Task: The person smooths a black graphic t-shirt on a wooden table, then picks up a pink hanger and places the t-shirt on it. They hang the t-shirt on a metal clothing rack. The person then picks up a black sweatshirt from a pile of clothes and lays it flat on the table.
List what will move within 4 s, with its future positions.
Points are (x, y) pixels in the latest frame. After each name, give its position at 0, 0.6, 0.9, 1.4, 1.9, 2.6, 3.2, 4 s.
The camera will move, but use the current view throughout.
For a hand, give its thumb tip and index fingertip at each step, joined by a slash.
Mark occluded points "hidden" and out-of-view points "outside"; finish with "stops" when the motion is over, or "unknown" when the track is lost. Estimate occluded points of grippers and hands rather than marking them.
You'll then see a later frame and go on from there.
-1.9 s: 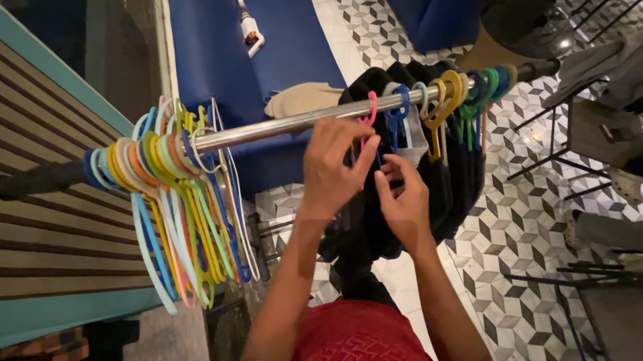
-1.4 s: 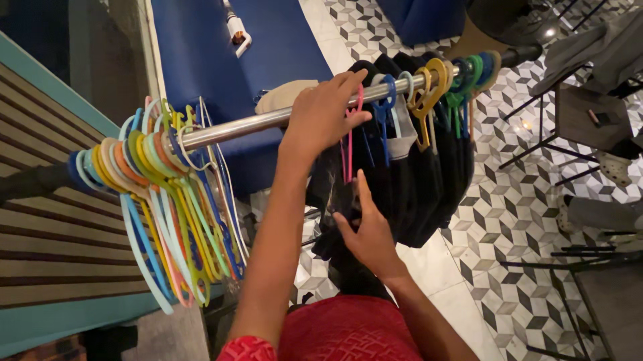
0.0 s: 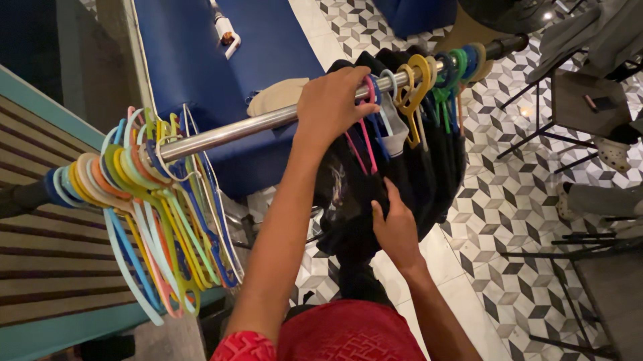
pink plastic hanger: (364, 128) (363, 126) (361, 126) (360, 123) (336, 109) (336, 109) (336, 109) hidden
black graphic t-shirt: (350, 196) (347, 192) (343, 190) (341, 187) (335, 166) stops
left hand: (376, 110)/(367, 72) (378, 106)/(365, 77) (374, 103)/(360, 77) (382, 97)/(373, 45) (339, 228)/(335, 220) (310, 270)/(306, 261) (279, 360)/(272, 350) outside
right hand: (374, 201)/(385, 176) (381, 198)/(381, 185) (377, 200)/(378, 184) (377, 200)/(382, 180) (382, 210)/(386, 195) (331, 239)/(325, 229) (304, 319)/(290, 303) outside

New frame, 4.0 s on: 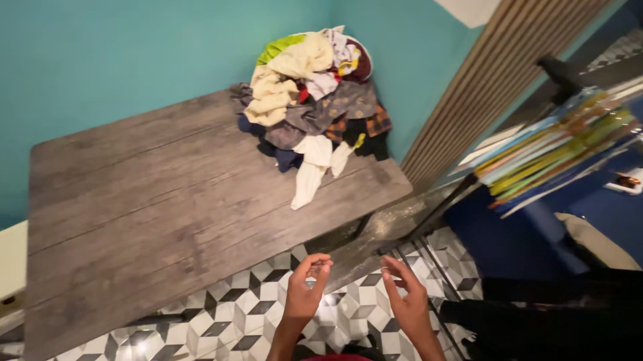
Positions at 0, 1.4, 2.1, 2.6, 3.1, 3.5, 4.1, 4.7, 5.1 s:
black shirt with white leaf logo: (266, 147) (266, 147) (266, 147) (277, 143) (271, 126) (243, 95) (199, 111) (206, 150) (198, 144)
navy blue garment: (276, 148) (276, 148) (281, 130) (268, 122) (261, 95) (272, 72) (206, 45) stops
white garment: (315, 163) (315, 163) (300, 159) (297, 154) (306, 138) (314, 143) (312, 163) (311, 171) (311, 171)
left hand: (327, 267)/(327, 258) (257, 178)/(258, 177) (276, 158)/(269, 153) (287, 143)/(280, 139) (281, 118)/(275, 115) (215, 52)/(212, 49) (167, 64)/(168, 62) (160, 73)/(162, 72) (126, 100)/(117, 99)
right hand: (386, 275)/(387, 258) (276, 150)/(260, 142) (299, 99)/(303, 99) (291, 126)/(284, 106) (304, 97)/(294, 86) (302, 101)/(293, 88) (282, 163)/(274, 146) (257, 181)/(249, 172) (256, 110)/(251, 107)

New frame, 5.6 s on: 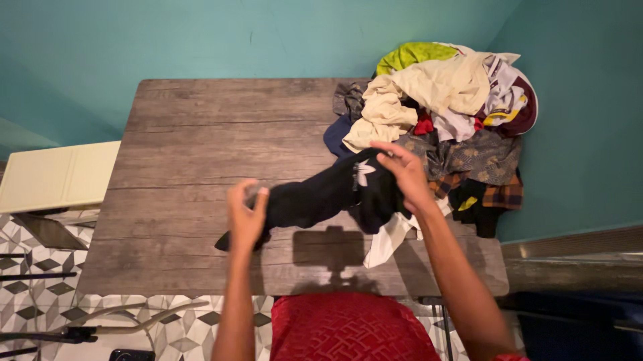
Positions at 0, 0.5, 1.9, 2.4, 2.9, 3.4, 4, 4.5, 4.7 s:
black shirt with white leaf logo: (321, 196) (299, 204) (258, 175) (189, 169) (138, 158) (167, 116) (119, 16) (168, 72) (189, 101)
left hand: (265, 192)/(257, 184) (357, 218)/(327, 179) (149, 147)/(149, 133) (37, 136)/(30, 119) outside (46, 55)/(49, 52) outside (39, 26)/(36, 22) (88, 51)/(93, 48)
right hand: (378, 159)/(371, 146) (364, 191)/(357, 154) (374, 144)/(371, 137) (322, 146)/(320, 136) (280, 120)/(269, 111) (266, 56)/(269, 65) outside (261, 12)/(265, 9) (259, 43)/(261, 43)

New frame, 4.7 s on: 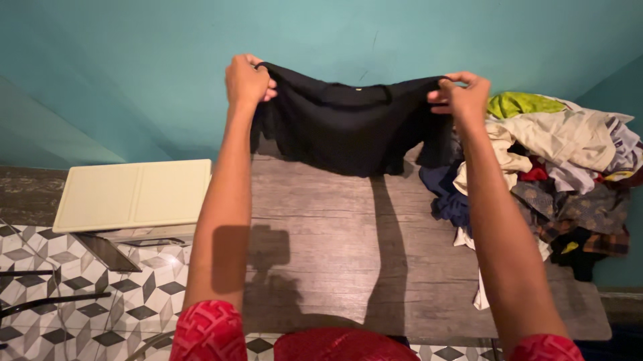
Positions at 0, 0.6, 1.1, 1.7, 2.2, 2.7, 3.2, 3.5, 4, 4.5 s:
black shirt with white leaf logo: (347, 125) (347, 54) (350, 109) (351, 108) (337, 164) (336, 169) (339, 178) (334, 182) (336, 187) (330, 191)
left hand: (259, 68)/(261, 65) outside (262, 101)/(260, 100) (264, 104)/(259, 100) (275, 213)/(277, 209) (268, 238)/(263, 226) (272, 239)/(267, 232) (257, 254)/(251, 244) (276, 217)/(269, 205) (255, 212)/(247, 207)
right hand: (444, 79)/(443, 79) outside (440, 93)/(443, 90) (444, 113)/(449, 108) (397, 202)/(401, 202) (398, 230)/(411, 208) (411, 230)/(417, 221) (413, 242)/(427, 229) (371, 233)/(379, 213) (364, 235)/(374, 217)

